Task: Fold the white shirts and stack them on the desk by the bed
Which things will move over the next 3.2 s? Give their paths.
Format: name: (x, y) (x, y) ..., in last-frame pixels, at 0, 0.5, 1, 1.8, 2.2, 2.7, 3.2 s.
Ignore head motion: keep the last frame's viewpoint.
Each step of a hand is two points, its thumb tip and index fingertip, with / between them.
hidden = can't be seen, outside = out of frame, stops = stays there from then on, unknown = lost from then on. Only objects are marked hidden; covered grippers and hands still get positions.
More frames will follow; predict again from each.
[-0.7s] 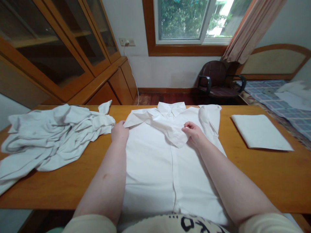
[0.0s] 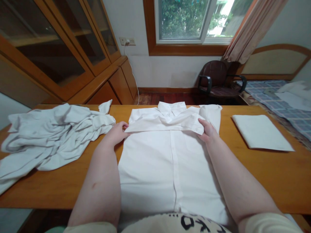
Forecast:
left hand: (129, 134)/(129, 127) (131, 135)/(131, 134) (133, 113)/(135, 110) (129, 113)/(129, 111) (131, 125)/(129, 126) (142, 126)/(136, 117) (134, 132)/(132, 125)
right hand: (197, 119)/(195, 117) (202, 121)/(202, 122) (204, 121)/(201, 123) (207, 120)/(205, 124) (207, 119)/(205, 123) (206, 120)/(205, 123) (209, 120)/(209, 123)

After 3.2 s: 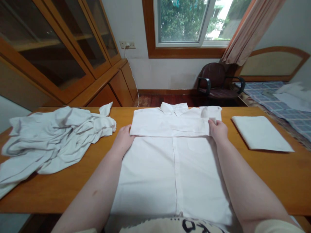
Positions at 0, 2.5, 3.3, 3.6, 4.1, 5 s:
left hand: (135, 134)/(133, 127) (130, 134)/(131, 132) (139, 119)/(136, 120) (141, 118)/(140, 115) (137, 118)/(132, 108) (153, 117)/(146, 110)
right hand: (209, 121)/(209, 124) (214, 145)/(220, 150) (206, 142)/(210, 148) stops

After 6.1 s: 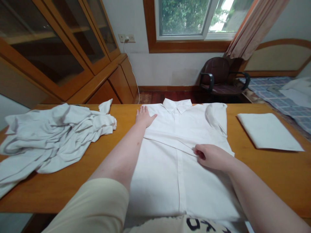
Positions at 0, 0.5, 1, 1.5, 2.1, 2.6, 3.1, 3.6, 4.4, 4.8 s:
left hand: (156, 114)/(145, 106) (157, 114)/(145, 106) (157, 114)/(145, 106) (156, 113)/(147, 106) (167, 138)/(166, 126) (150, 130)/(148, 121) (150, 131)/(149, 121) (150, 130)/(149, 121) (150, 130)/(147, 120) (154, 116)/(147, 109)
right hand: (203, 158)/(199, 157) (201, 162)/(202, 165) (188, 146)/(189, 132) (193, 149)/(194, 132) (191, 153)/(194, 131) (193, 145)/(194, 133) (151, 136)/(157, 124) (177, 147)/(181, 133) (196, 151)/(202, 138) (195, 151)/(201, 138)

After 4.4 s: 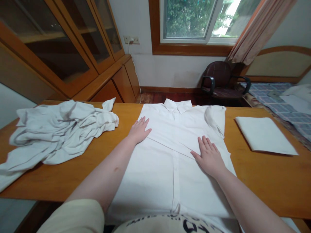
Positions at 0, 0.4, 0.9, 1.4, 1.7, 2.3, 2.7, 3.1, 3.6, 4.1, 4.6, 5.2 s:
left hand: (151, 128)/(148, 119) (155, 115)/(149, 108) (149, 109)/(144, 104) (163, 123)/(160, 114) (151, 119)/(146, 111) (164, 124)/(161, 115) (165, 126)/(163, 118) (165, 127)/(163, 118) unknown

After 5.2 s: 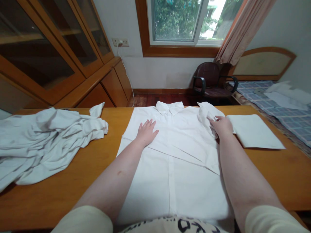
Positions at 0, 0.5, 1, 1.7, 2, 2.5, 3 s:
right hand: (211, 121)/(215, 119) (224, 114)/(224, 112) (194, 126)/(191, 128) (199, 123)/(200, 122) (199, 124)/(200, 123) (200, 122)/(201, 124) (204, 120)/(205, 121)

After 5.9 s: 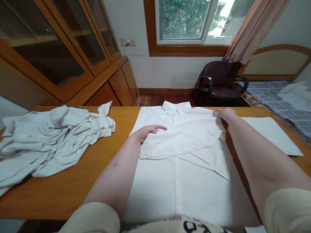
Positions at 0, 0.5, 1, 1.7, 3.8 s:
left hand: (156, 134)/(166, 129) (157, 132)/(165, 127) (151, 133)/(151, 127) (150, 138)/(147, 137) (143, 143)/(141, 144)
right hand: (214, 112)/(217, 115) (222, 114)/(222, 114) (218, 139)/(221, 136) (222, 138)/(220, 134) (211, 112)/(213, 113)

